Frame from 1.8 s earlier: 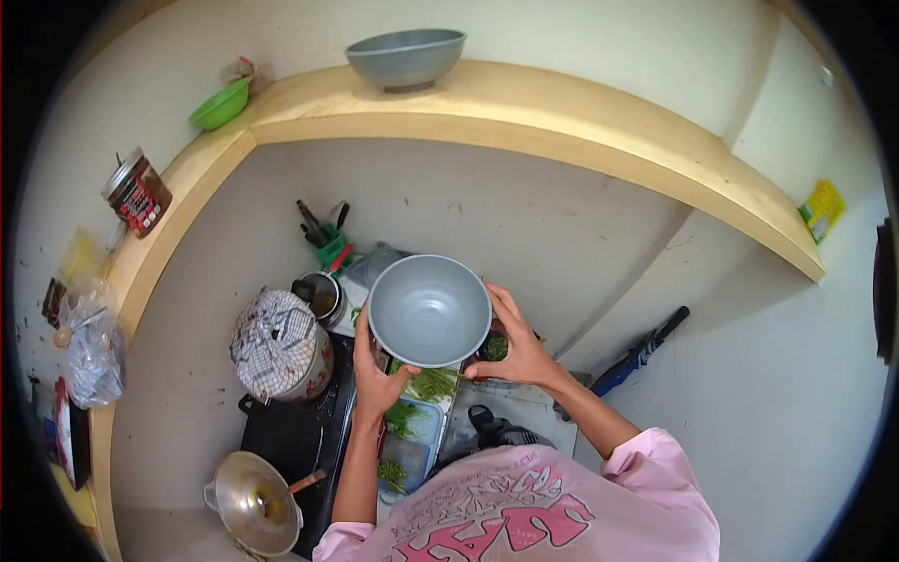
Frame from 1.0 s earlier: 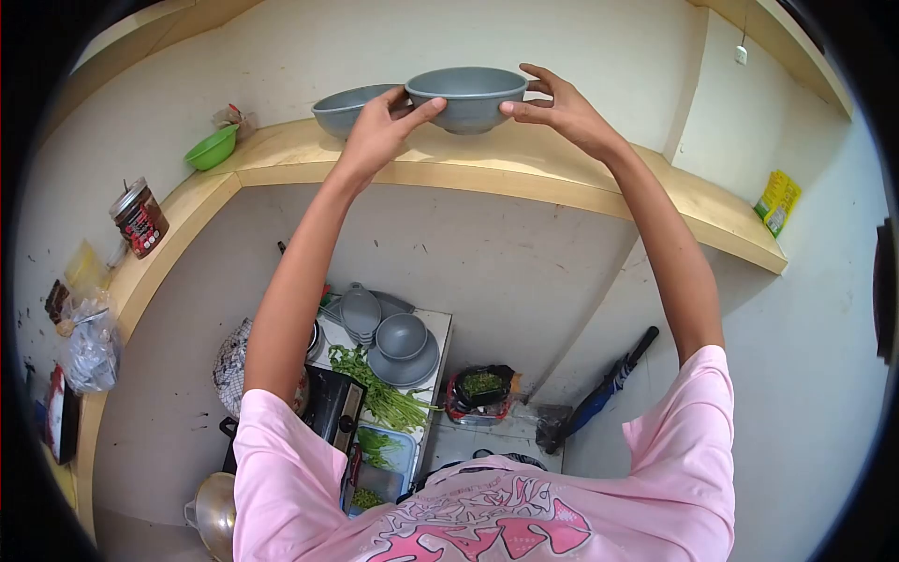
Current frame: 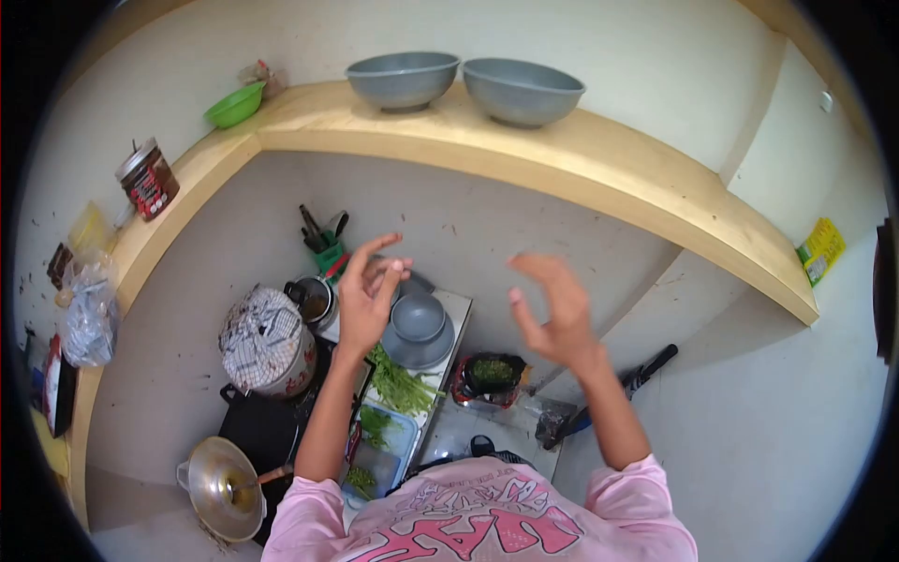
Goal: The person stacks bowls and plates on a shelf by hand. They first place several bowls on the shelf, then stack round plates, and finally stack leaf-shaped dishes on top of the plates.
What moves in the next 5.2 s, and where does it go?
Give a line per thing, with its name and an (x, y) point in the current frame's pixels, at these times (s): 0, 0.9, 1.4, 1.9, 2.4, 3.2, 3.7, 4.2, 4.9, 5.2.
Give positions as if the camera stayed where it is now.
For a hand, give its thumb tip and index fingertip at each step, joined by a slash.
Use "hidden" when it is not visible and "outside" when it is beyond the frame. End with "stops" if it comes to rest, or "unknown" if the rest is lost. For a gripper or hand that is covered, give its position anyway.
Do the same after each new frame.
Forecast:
gray bowl: (417, 318) (417, 318) (414, 315) (416, 317) (404, 341) (456, 286) (549, 60) (536, 41) (526, 66) (525, 69)
left hand: (398, 264)/(394, 237) (390, 366)/(380, 354) (411, 348)/(387, 324) (418, 328)/(392, 319) (411, 383)/(367, 326) (415, 362)/(390, 239) (516, 81)/(446, 10) (516, 46)/outside (504, 82)/(471, 29) (504, 84)/(471, 31)
right hand: (518, 288)/(518, 259) (454, 375)/(465, 345) (437, 348)/(440, 290) (433, 341)/(433, 287) (427, 374)/(431, 306) (470, 374)/(550, 219) (603, 90)/(617, 20) (574, 50)/(580, 18) (559, 81)/(570, 47) (561, 87)/(571, 52)

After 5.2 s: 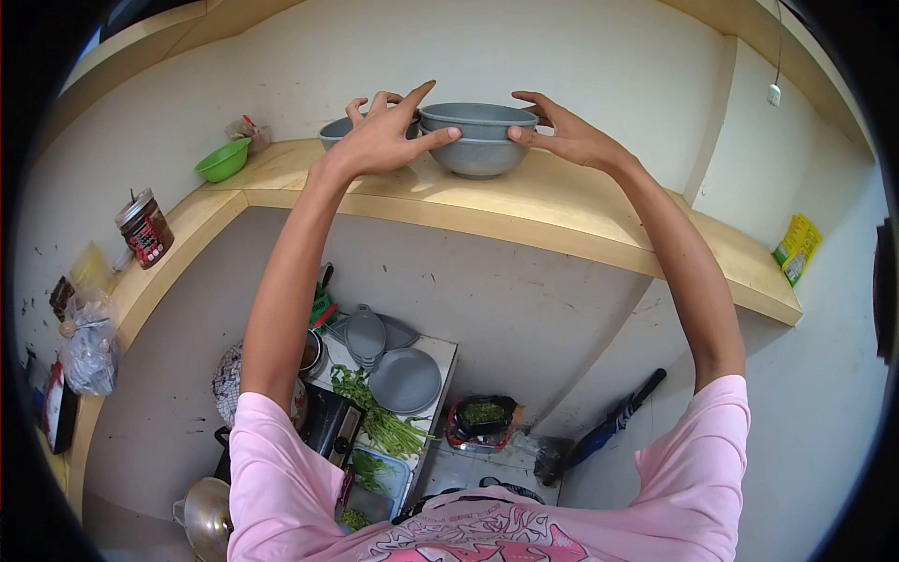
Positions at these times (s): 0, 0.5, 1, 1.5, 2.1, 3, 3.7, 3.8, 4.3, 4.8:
round gray plate: (405, 381) (405, 381) (405, 381) (405, 381) (403, 379) (415, 392) (411, 431) (412, 431) (437, 397) (537, 350)
left hand: (456, 140)/(427, 90) (406, 152)/(381, 112) (346, 395)/(343, 388) (372, 430)/(367, 421) (386, 399)/(373, 392) (395, 404)/(378, 405) (379, 435)/(367, 422) (376, 435)/(370, 424) (376, 427)/(380, 385) (455, 437)/(412, 314)
right hand: (508, 137)/(523, 99) (530, 133)/(557, 78) (441, 422)/(441, 404) (446, 435)/(446, 427) (434, 380)/(439, 365) (448, 394)/(449, 376) (450, 437)/(454, 411) (452, 440)/(460, 410) (470, 462)/(516, 365) (597, 456)/(656, 296)

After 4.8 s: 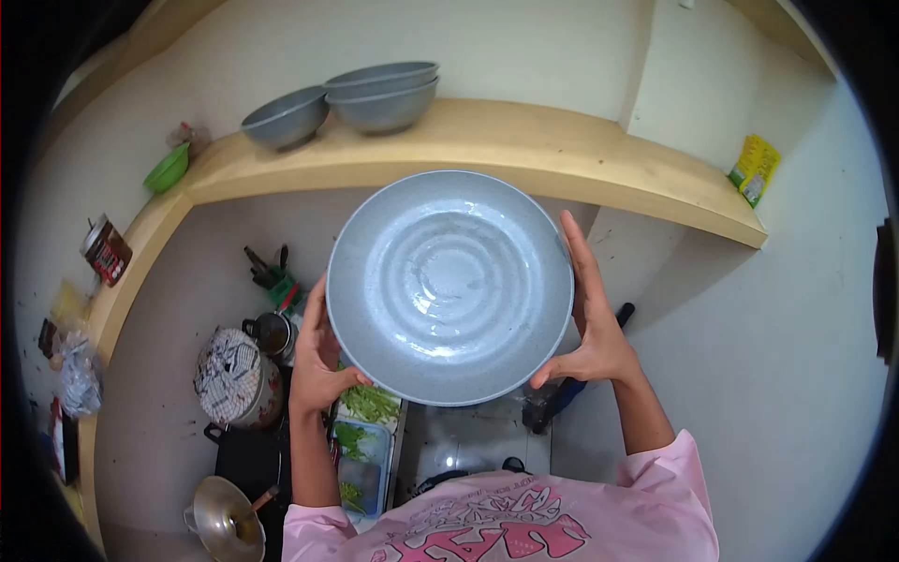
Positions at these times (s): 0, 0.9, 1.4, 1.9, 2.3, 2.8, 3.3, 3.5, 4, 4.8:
round gray plate: (449, 287) (537, 114) (531, 123) stops
left hand: (372, 380)/(331, 270) (497, 144)/(442, 99) (506, 156)/(453, 121) (498, 158)/(447, 112) (408, 280)/(390, 253) (351, 388)/(349, 378) (349, 422)/(349, 413) (351, 402)/(348, 395) (355, 365)/(342, 362) (360, 360)/(348, 363)
right hand: (525, 391)/(568, 216) (614, 153)/(605, 98) (604, 156)/(599, 105) (610, 152)/(620, 105) (579, 277)/(582, 261) (436, 369)/(433, 361) (402, 392)/(399, 388) (417, 380)/(414, 377) (397, 341)/(403, 327) (411, 340)/(410, 328)

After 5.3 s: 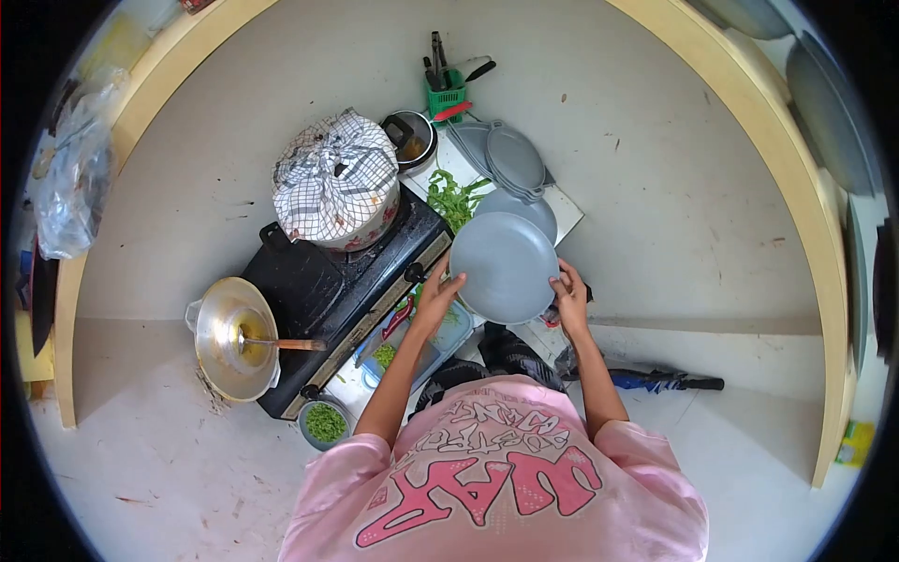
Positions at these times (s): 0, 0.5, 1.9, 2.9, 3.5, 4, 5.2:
round gray plate: (503, 267) (547, 307) hidden (860, 281) stops
round gray plate: (515, 208) (515, 208) (515, 208) (515, 208) (515, 208) (515, 208) (514, 233)
left hand: (465, 276)/(454, 252) (481, 388)/(481, 271) unknown
right hand: (551, 281)/(555, 262) (591, 374)/(633, 319) unknown

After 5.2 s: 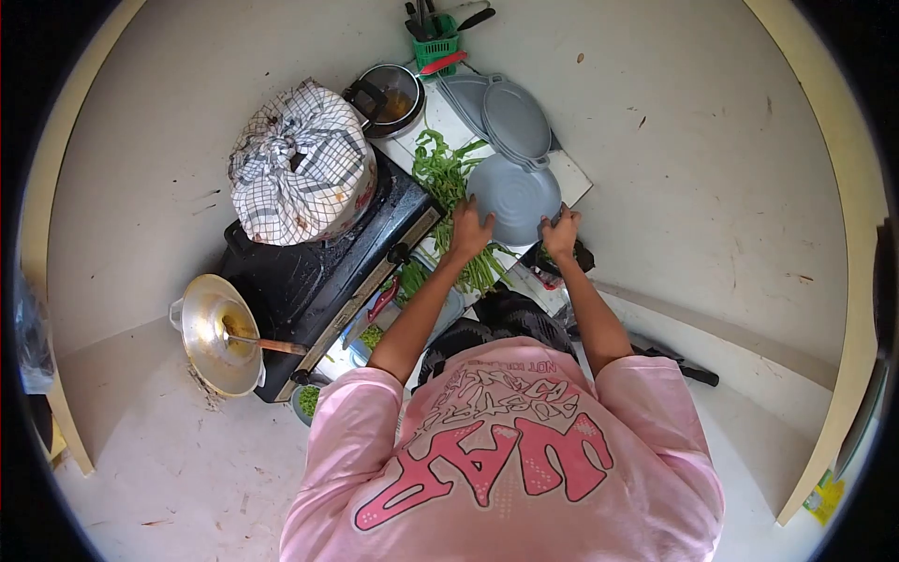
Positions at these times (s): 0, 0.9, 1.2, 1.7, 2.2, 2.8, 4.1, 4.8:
round gray plate: (513, 200) (498, 266) (501, 318) (617, 440) (745, 553) hidden hidden hidden
left hand: (492, 215)/(472, 196) (466, 314)/(442, 244) (450, 393)/(411, 271) (530, 478)/(549, 347) outside/(793, 512) unknown
right hand: (544, 218)/(563, 203) (543, 280)/(557, 252) (557, 338)/(584, 295) (575, 516)/(713, 437) outside/(776, 558) unknown

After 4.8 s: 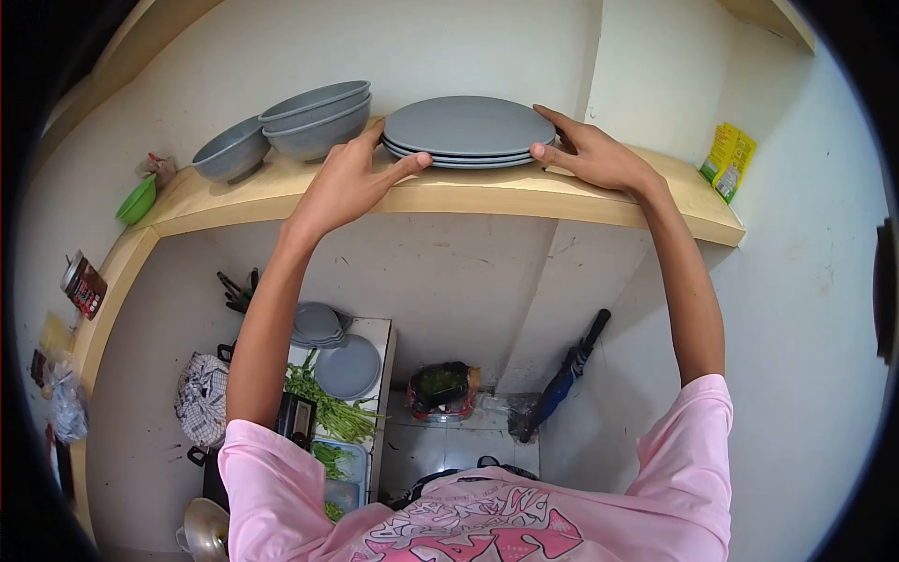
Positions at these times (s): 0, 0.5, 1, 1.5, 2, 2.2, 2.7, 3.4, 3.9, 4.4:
round gray plate: (347, 367) (347, 367) (347, 367) (347, 367) (347, 367) (347, 367) (349, 368) (345, 405) (335, 424) (375, 392)
left hand: (428, 161)/(391, 138) (370, 193)/(344, 148) (296, 402)/(294, 393) (323, 446)/(323, 441) (325, 393)/(319, 390) (329, 388)/(319, 385) (324, 369)/(318, 380) (302, 404)/(310, 404) (280, 434)/(298, 427) (302, 402)/(323, 384)
right hand: (528, 149)/(546, 111) (551, 158)/(575, 104) (408, 417)/(404, 411) (384, 423)/(384, 425) (373, 369)/(377, 364) (370, 361)/(375, 348) (379, 362)/(380, 351) (375, 394)/(374, 380) (361, 419)/(367, 390) (408, 478)/(446, 351)

